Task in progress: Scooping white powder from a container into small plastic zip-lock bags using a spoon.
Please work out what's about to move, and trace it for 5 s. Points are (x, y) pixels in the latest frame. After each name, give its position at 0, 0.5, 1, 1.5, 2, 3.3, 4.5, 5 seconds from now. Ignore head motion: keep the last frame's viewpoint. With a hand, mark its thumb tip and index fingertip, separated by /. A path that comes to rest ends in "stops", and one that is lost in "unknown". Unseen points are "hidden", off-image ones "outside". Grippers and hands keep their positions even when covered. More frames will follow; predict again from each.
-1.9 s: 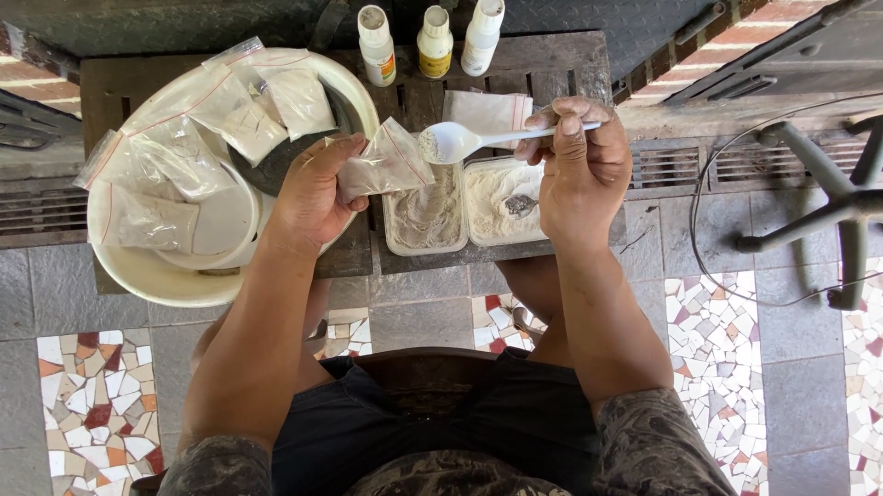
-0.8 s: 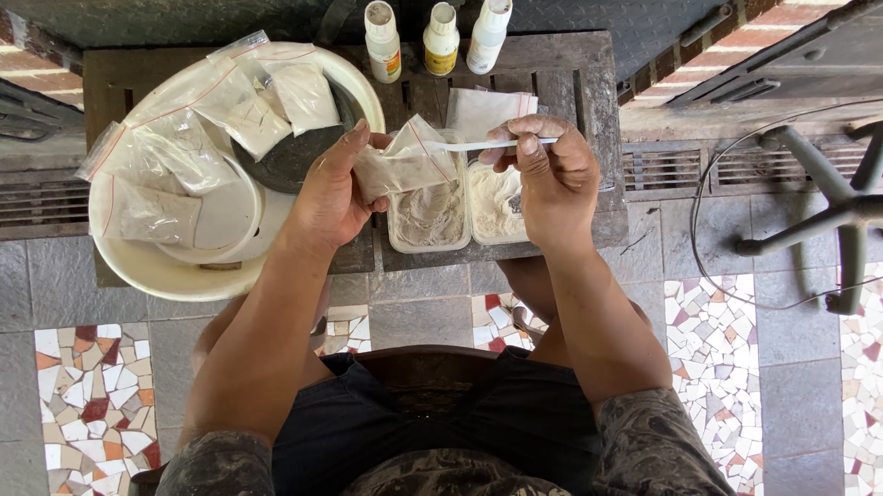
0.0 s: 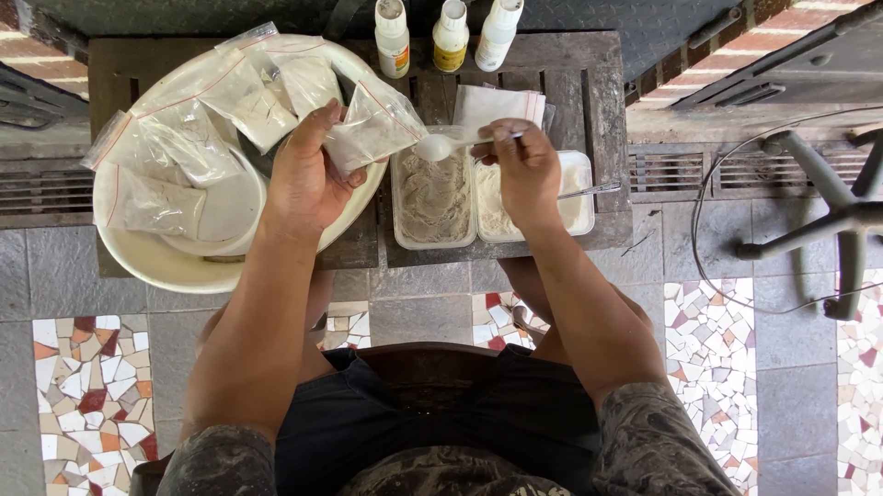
white plastic spoon: (466, 142) (460, 149) (457, 153) (518, 126) (512, 129) (481, 142) (461, 179) (464, 183)
small clear zip-lock bag of powder: (374, 130) (380, 134) (381, 133) (384, 136) (402, 155) (416, 157) (385, 138) (385, 139)
left hand: (337, 103)/(352, 119) (343, 110)/(359, 123) (345, 109)/(361, 124) (351, 109)/(357, 121) (374, 122)/(377, 139) (382, 122)/(401, 138) (350, 112)/(368, 130) (349, 111)/(365, 130)
right hand: (502, 129)/(495, 130) (482, 140)/(478, 131) (487, 137)/(485, 128) (593, 106)/(585, 93) (592, 115)/(583, 101) (541, 140)/(529, 130) (478, 157)/(473, 149) (471, 165)/(467, 150)

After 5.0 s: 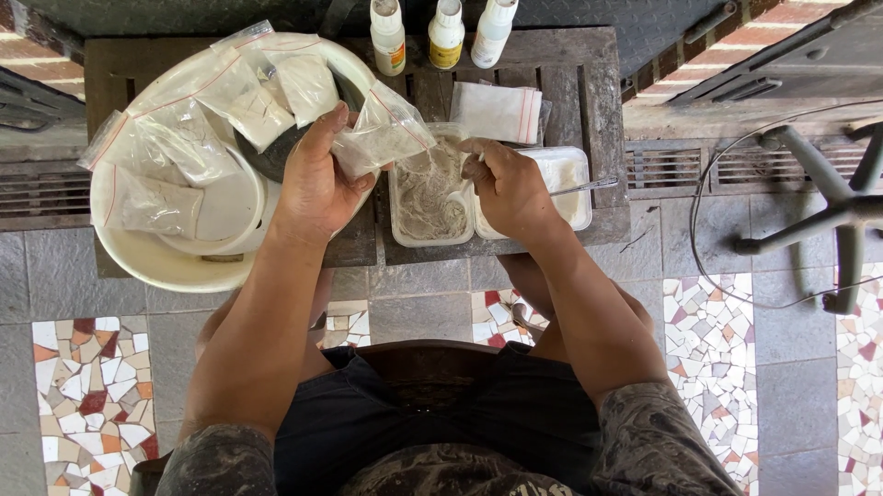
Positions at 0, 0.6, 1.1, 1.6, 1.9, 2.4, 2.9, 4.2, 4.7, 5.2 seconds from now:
white plastic spoon: (462, 179) (470, 176) (514, 131) (513, 130) (511, 130) (500, 135) (474, 142) (463, 159) hidden hidden
small clear zip-lock bag of powder: (382, 135) (382, 134) (396, 147) (408, 160) (408, 159) (412, 159) (419, 163) (408, 151) (416, 161) (436, 154)
left hand: (345, 107)/(362, 126) (347, 105)/(363, 123) (369, 121)/(368, 133) (386, 129)/(384, 140) (386, 127)/(387, 138) (388, 130)/(390, 143) (389, 125)/(409, 147) (373, 116)/(394, 135) (387, 126)/(409, 139) (403, 144)/(417, 141)
right hand: (469, 161)/(464, 146) (491, 144)/(482, 132) (587, 99)/(577, 86) (585, 102)/(578, 88) (583, 101)/(579, 89) (559, 110)/(553, 101) (527, 131)/(516, 119) (488, 138)/(506, 103) (451, 164)/(456, 152) (478, 142)/(484, 152)

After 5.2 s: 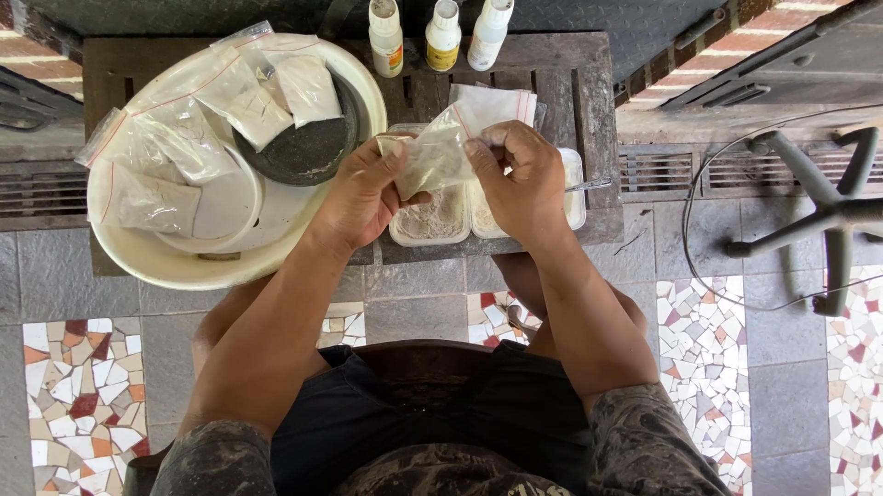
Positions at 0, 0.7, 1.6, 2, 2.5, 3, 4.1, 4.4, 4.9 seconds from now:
left hand: (399, 145)/(413, 142) (389, 138)/(407, 138) (414, 147)/(433, 159) (438, 180)/(440, 162) (441, 187)/(443, 166) (438, 176)/(441, 159) (406, 157)/(417, 155) (434, 177)/(433, 155) (384, 130)/(420, 133)
right hand: (472, 142)/(479, 153) (483, 134)/(486, 148) (494, 126)/(495, 138) (496, 130)/(496, 140) (494, 131)/(493, 142) (492, 132)/(491, 142) (492, 129)/(490, 144) (494, 131)/(494, 145) (484, 136)/(483, 147)

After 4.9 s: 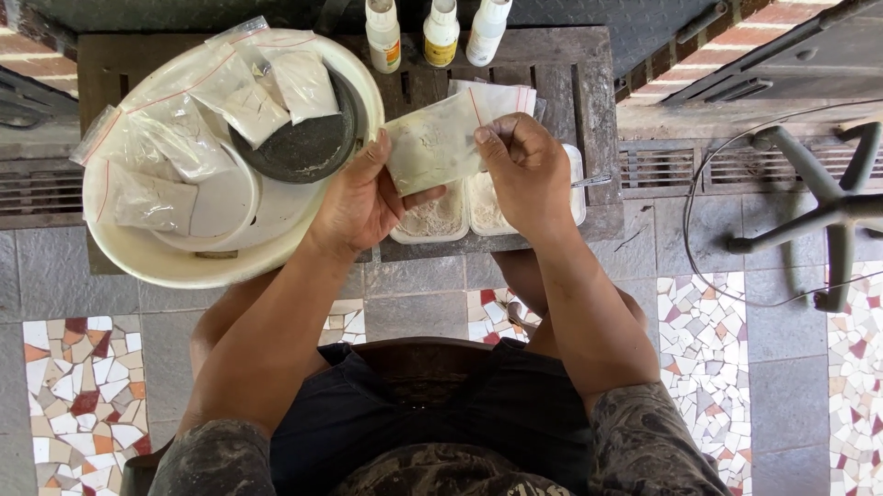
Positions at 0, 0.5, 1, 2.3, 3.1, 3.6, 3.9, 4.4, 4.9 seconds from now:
small clear zip-lock bag of powder: (433, 143) (420, 146) (417, 149) (378, 124) stops
left hand: (382, 126)/(418, 129) (356, 114)/(410, 125) (361, 111)/(405, 132) (337, 103)/(347, 103) (334, 103)/(341, 108) (337, 105)/(341, 108) stops
right hand: (483, 131)/(482, 143) (470, 143)/(482, 148) (450, 154)/(461, 153) (471, 141)/(461, 148) (461, 141)/(461, 154) (477, 135)/(468, 137) (472, 142)/(471, 145) (471, 143)/(464, 146) (475, 137)/(467, 145)

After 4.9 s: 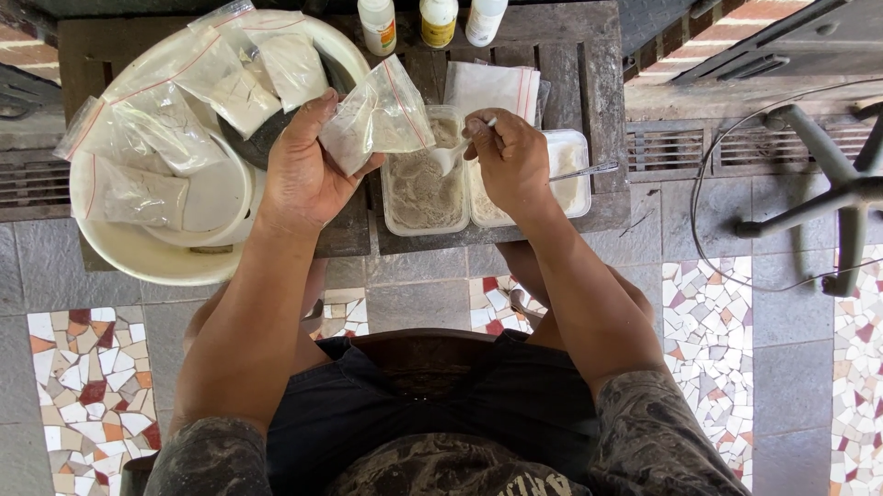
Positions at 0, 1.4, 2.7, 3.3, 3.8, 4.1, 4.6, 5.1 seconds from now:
white plastic spoon: (462, 145) (519, 113) (479, 121) (519, 92) (461, 135) (459, 140) (466, 135) (527, 100)
small clear zip-lock bag of powder: (377, 116) (398, 139) (408, 143) (380, 116) (365, 107) (368, 109) (369, 109) (386, 123)
left hand: (334, 97)/(340, 99) (362, 112)/(363, 120) (377, 114)/(396, 126) (339, 99)/(367, 98) (319, 88)/(343, 87) (324, 94)/(336, 95) (322, 89)/(337, 94) (346, 99)/(357, 109)
right hand: (476, 124)/(467, 132) (592, 82)/(573, 84) (544, 112)/(525, 108) (608, 89)/(593, 84) (489, 117)/(480, 121) (487, 122)/(478, 124) (499, 112)/(488, 112) (606, 76)/(591, 74)

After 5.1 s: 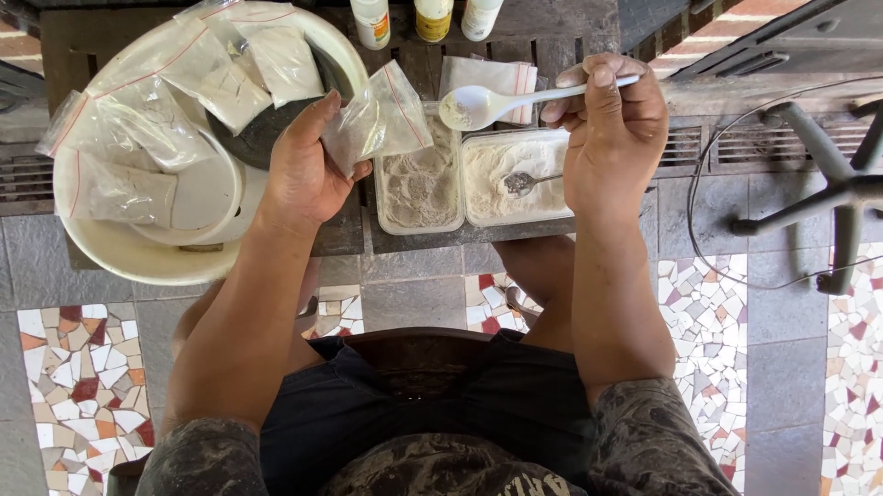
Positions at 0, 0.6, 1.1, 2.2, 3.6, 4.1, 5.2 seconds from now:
white plastic spoon: (521, 98) (509, 105) (470, 119) (448, 159) (460, 148) (511, 110) (482, 117)
small clear zip-lock bag of powder: (378, 120) (393, 137) (398, 139) (354, 103) (359, 109) (371, 114) (404, 141)
left hand: (336, 95)/(349, 105) (358, 110)/(367, 119) (361, 112)/(375, 120) (307, 83)/(329, 84) (315, 89)/(323, 94) (328, 92)/(340, 106) (365, 118)/(381, 122)
right hand: (603, 74)/(588, 71) (577, 80)/(570, 82) (525, 112)/(513, 105) (467, 133)/(458, 139) (484, 118)/(472, 119) (571, 74)/(556, 74) (525, 109)/(519, 101)

